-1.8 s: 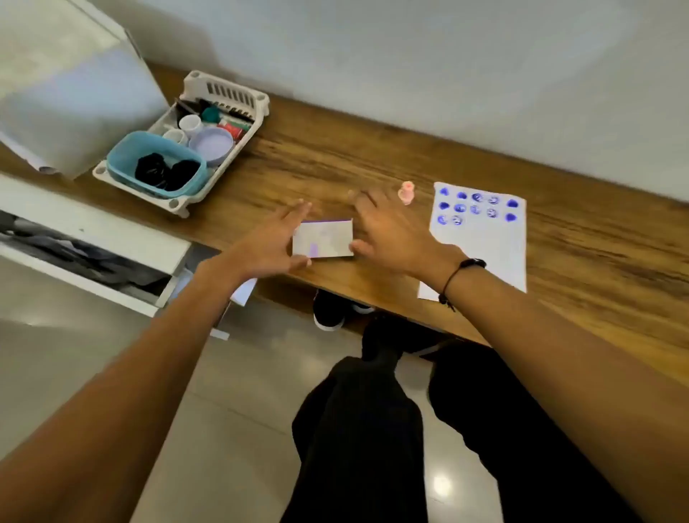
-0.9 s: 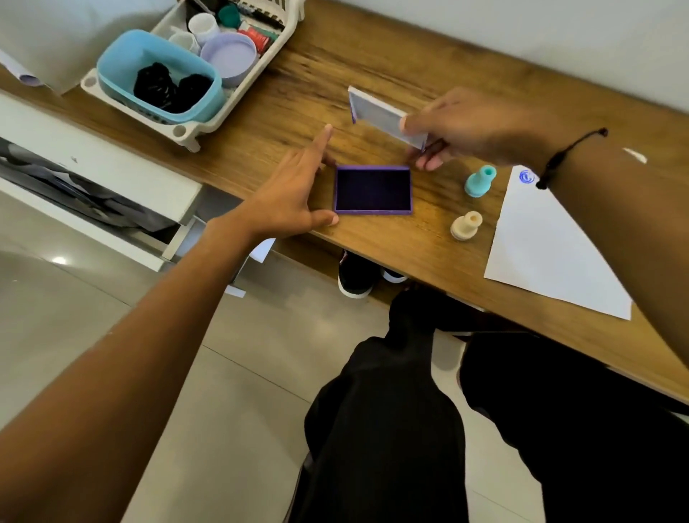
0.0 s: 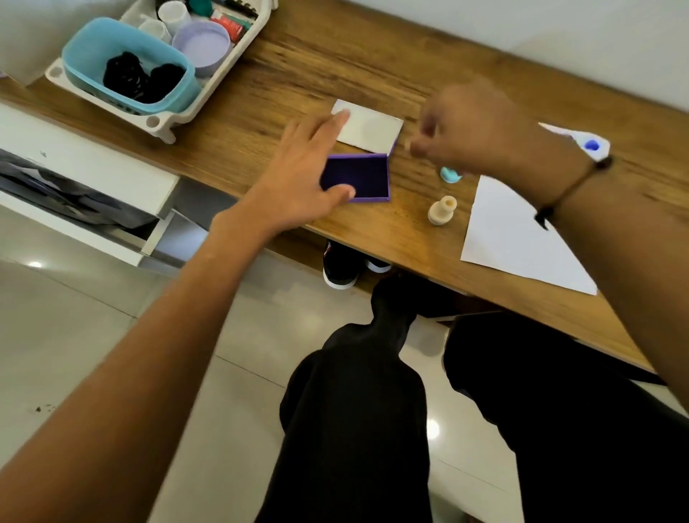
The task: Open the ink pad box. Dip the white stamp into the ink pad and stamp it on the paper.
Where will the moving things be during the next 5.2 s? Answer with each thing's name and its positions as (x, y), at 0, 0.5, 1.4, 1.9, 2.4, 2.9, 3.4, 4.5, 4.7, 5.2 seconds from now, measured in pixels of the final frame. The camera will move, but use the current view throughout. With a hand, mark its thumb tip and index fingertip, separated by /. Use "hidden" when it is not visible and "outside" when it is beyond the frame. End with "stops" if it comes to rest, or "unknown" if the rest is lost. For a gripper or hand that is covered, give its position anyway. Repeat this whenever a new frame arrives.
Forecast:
white stamp: (442, 209) (434, 187) (385, 152) (352, 175) (351, 174) (352, 172) (563, 170) (538, 161) (535, 163) (534, 164)
white stamp cap: (437, 218) (421, 192) (341, 167) (351, 207) (361, 201) (364, 201) (518, 190) (534, 199) stops
left hand: (351, 185)/(344, 104) (418, 190)/(426, 182) (349, 172)/(353, 171) (352, 206)/(351, 197) (362, 196)/(359, 191) (368, 198)/(357, 192) (524, 190)/(533, 186) (534, 195)/(544, 191) (536, 194)/(539, 188) (537, 191)/(530, 186)
right hand: (408, 138)/(432, 138) (446, 181)/(437, 180) (382, 151)/(372, 140) (353, 170)/(348, 156) (357, 175)/(352, 169) (361, 172)/(352, 168) (562, 169)/(558, 163) (546, 155)/(542, 147) (539, 159)/(540, 148) (542, 158)/(531, 140)

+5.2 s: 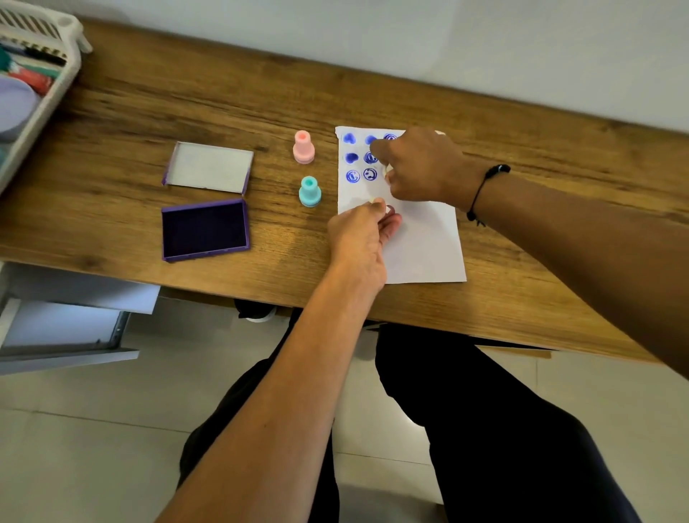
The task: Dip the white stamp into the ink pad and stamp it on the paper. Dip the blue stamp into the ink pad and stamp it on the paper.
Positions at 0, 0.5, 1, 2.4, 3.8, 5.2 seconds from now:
white stamp: (389, 173) (390, 172) (421, 116) (372, 193) (305, 242) (305, 242)
white stamp cap: (386, 208) (387, 209) (377, 201) (363, 200) (305, 250) (305, 250)
blue stamp: (310, 189) (310, 189) (310, 189) (310, 189) (233, 190) (199, 228)
blue stamp cap: (310, 201) (310, 201) (310, 201) hidden (230, 198) (197, 251)
left hand: (387, 203)/(385, 196) (387, 203)/(388, 197) (377, 200)/(381, 199) (362, 191)/(367, 203) (213, 187)/(219, 195) (183, 240)/(187, 249)
right hand: (393, 166)/(382, 150) (395, 164)/(382, 152) (414, 119)/(415, 121) (364, 186)/(362, 192) (219, 176)/(216, 184) (196, 231)/(191, 226)

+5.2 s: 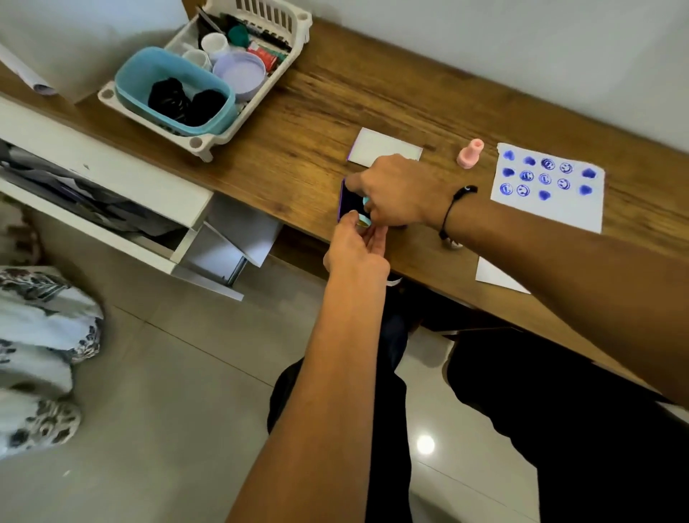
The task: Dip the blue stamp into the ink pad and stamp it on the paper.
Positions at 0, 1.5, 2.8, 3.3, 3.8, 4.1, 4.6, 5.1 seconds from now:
blue stamp: (367, 202) (571, 191) (560, 195) (642, 170) (634, 179) (624, 181) (558, 171) (461, 166)
blue stamp cap: (364, 220) (546, 231) (547, 231) (547, 212) (548, 210) (549, 207) (499, 170) (438, 177)
left hand: (366, 208)/(367, 216) (563, 222)/(560, 223) (568, 220)/(559, 221) (563, 202)/(566, 205) (564, 199)/(566, 204) (563, 198)/(567, 202) (508, 161)/(517, 168) (442, 173)/(448, 180)
right hand: (372, 203)/(368, 198) (574, 188)/(568, 181) (567, 195)/(561, 185) (630, 168)/(638, 169) (624, 176)/(631, 175) (613, 179)/(618, 178) (549, 170)/(556, 169) (449, 160)/(448, 159)

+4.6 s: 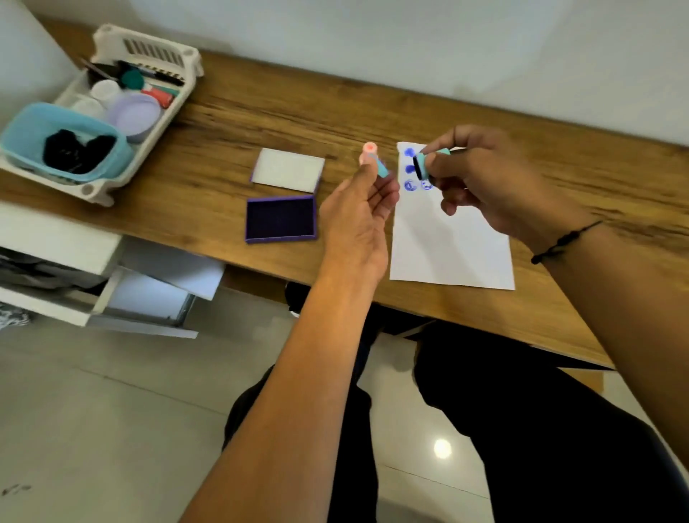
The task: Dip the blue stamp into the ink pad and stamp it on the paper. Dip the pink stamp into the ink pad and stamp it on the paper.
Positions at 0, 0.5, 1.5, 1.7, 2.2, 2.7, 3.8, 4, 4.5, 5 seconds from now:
blue stamp: (428, 162) (329, 171) (360, 198) stops
blue stamp cap: (382, 169) (328, 185) (360, 208) stops
pink stamp: (369, 152) (368, 155) (367, 160) (346, 147) (282, 185) (269, 211) (274, 215) (359, 145) (522, 170) (500, 181)
pink stamp cap: hidden hidden (365, 167) (341, 156) (275, 198) (269, 244) (279, 241) (290, 228) (503, 206) (489, 218)
left hand: (379, 160)/(388, 165) (315, 182)/(324, 187) (326, 194)/(332, 195) (315, 187)/(319, 189) (283, 192)/(283, 190) (268, 234)/(271, 235) (278, 232)/(280, 233) (284, 216)/(289, 218) (505, 205)/(518, 201) (481, 210)/(496, 212)
right hand: (425, 162)/(426, 159) (320, 168)/(315, 168) (355, 151)/(370, 138) (345, 142)/(345, 145) (281, 183)/(271, 181) (273, 205)/(274, 201) (282, 208)/(280, 210) (355, 144)/(357, 144) (513, 167)/(512, 167) (498, 178)/(492, 175)

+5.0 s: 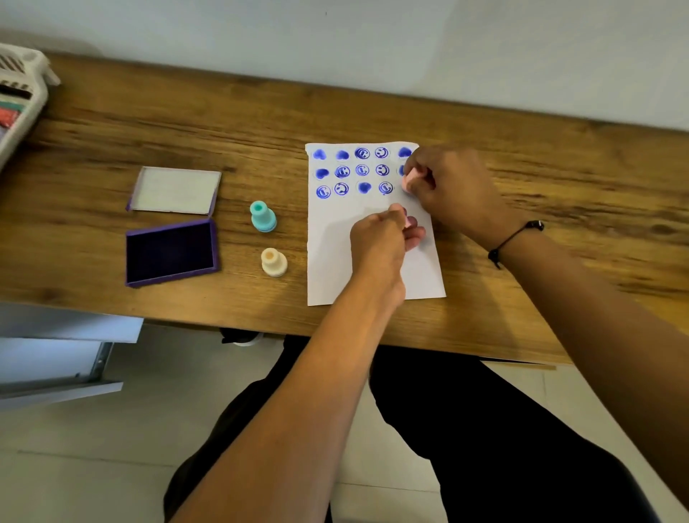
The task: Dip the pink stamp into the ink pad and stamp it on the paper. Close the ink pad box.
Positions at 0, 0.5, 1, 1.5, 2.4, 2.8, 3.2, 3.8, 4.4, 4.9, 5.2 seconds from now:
white ink pad lid: (174, 191) (174, 191) (174, 191) (174, 191) (174, 191) (174, 191) (174, 191) (155, 186) (101, 183) (80, 242) (155, 250)
pink stamp: (412, 179) (409, 183) (409, 185) (455, 146) (320, 159) (269, 168) (261, 179) stops
pink stamp cap: (407, 221) (406, 222) (406, 222) (407, 207) (302, 174) (264, 178) (259, 192) stops
left hand: (399, 212)/(413, 213) (401, 209)/(412, 211) (402, 211)/(414, 212) (413, 203)/(419, 200) (300, 151)/(325, 171) (173, 160)/(208, 171) (147, 184)/(171, 188) (114, 215)/(119, 212) (57, 166)/(89, 192) (34, 234)/(44, 229) (75, 287)/(71, 224)
right hand: (414, 174)/(408, 172) (410, 181)/(405, 174) (411, 180)/(406, 175) (438, 144)/(439, 140) (308, 160)/(310, 159) (272, 158)/(272, 159) (247, 168)/(254, 147) (139, 215)/(164, 158) (98, 197)/(91, 146) (71, 247)/(68, 277) (156, 285)/(151, 241)

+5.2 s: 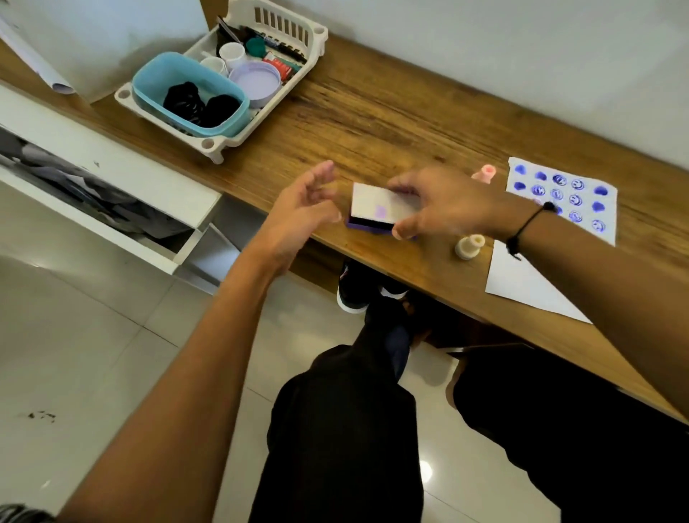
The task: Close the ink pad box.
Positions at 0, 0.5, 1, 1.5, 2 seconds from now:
left hand: (342, 213)/(336, 165) (363, 233)/(368, 163) (360, 227)/(369, 167) stops
right hand: (387, 232)/(382, 197) (379, 234)/(391, 189) (384, 236)/(392, 188) (388, 228)/(397, 182) (388, 227)/(398, 181)

